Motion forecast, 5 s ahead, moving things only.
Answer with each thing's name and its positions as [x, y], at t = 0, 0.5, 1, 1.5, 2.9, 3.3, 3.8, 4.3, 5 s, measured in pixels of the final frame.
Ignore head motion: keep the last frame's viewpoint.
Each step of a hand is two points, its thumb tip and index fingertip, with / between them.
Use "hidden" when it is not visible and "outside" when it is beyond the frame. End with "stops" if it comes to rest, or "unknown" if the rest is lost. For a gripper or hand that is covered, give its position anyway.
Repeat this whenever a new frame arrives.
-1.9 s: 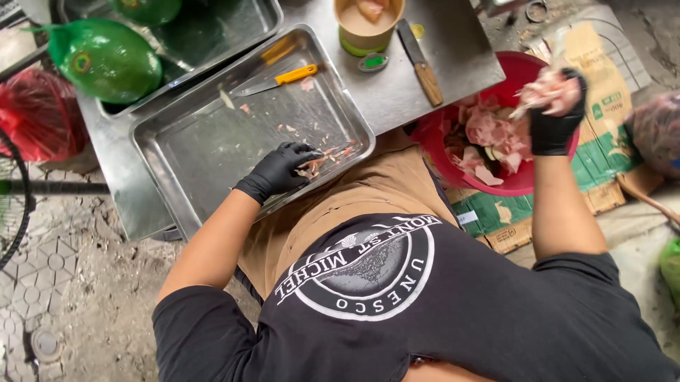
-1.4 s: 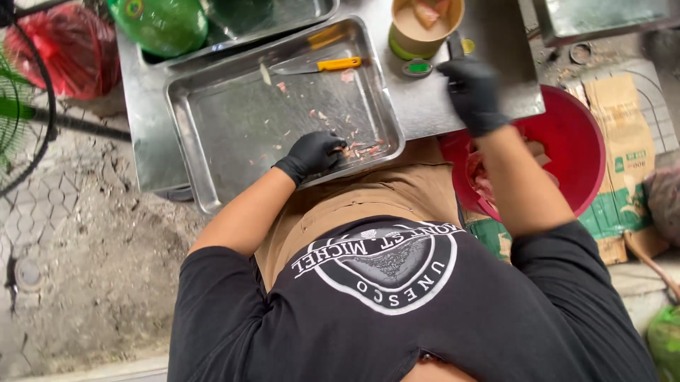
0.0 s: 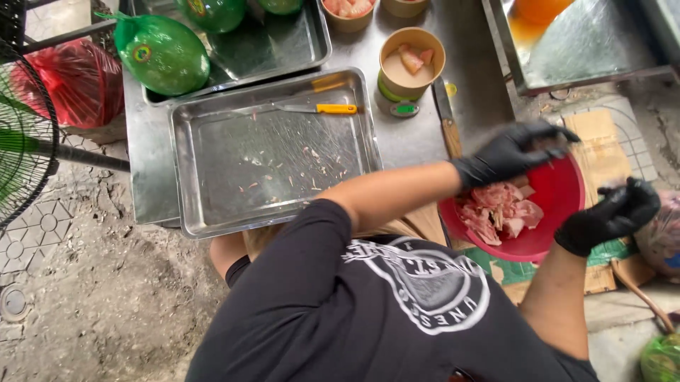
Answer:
green pomelo: [165, 55] [165, 55] [199, 48] [199, 43] [317, 156] [308, 168] [299, 170] [296, 155] [300, 139]
green mesh net bag: [159, 52] [159, 52] [195, 45] [193, 40] [314, 159] [299, 176] [282, 185] [275, 167] [288, 145]
wooden-handled knife: [446, 119] [446, 119] [446, 119] [446, 119] [381, 149] [326, 151] [306, 169] [296, 203] [347, 145]
left hand: [551, 162]/[566, 140] [422, 80]/[416, 63] [204, 11]/[156, 8] [170, 16]/[158, 19] [318, 138]/[302, 118] [308, 135]/[299, 130] [307, 129]/[307, 118] [283, 109]/[278, 90] [240, 134]/[250, 126]
right hand: [613, 184]/[623, 177] [537, 194]/[544, 183] [396, 146]/[397, 110] [393, 129]/[389, 105] [396, 132]/[376, 131] [341, 137]/[326, 114] [319, 150]/[307, 139] [340, 186]/[321, 167] [357, 146]/[350, 126]

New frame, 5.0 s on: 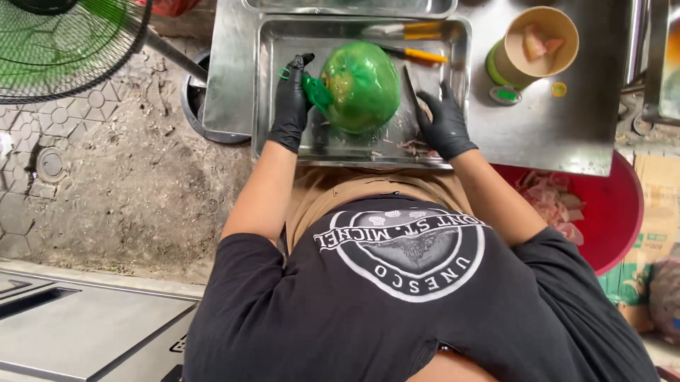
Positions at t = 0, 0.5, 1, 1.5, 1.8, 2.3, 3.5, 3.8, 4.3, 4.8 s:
green pomelo: [359, 87] [368, 91] [380, 92] [351, 86] [353, 79] [329, 67] [325, 60] [374, 80] [358, 96] [335, 89]
green mesh net bag: [351, 87] [360, 94] [378, 91] [377, 97] [369, 99] [382, 87] outside hidden hidden hidden
wooden-handled knife: [416, 103] [421, 105] [426, 108] stops
left hand: [299, 63]/[310, 58] [303, 95]/[302, 94] [341, 76]/[322, 57] [340, 57]/[332, 37] [329, 49]/[317, 23] [306, 40]/[300, 28] [342, 73]/[335, 25] [347, 77]/[341, 28] [321, 50]/[329, 80] [337, 70]/[319, 38]
right hand: [417, 111]/[417, 86] [381, 93]/[381, 83] [412, 89]/[415, 76] [414, 75]/[413, 92] [387, 101]/[390, 100] [418, 76]/[419, 85] [596, 181]/[582, 183] [444, 129]/[450, 104] [389, 51]/[386, 68] [343, 102]/[337, 91]

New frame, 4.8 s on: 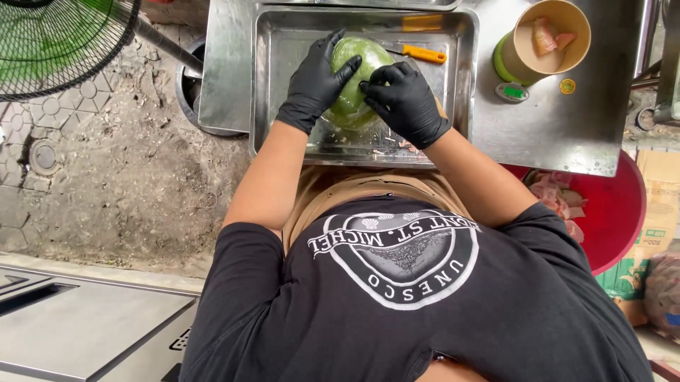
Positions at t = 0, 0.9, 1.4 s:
left hand: [361, 64]/[342, 28] [352, 49]/[339, 30] [372, 111]/[363, 79]

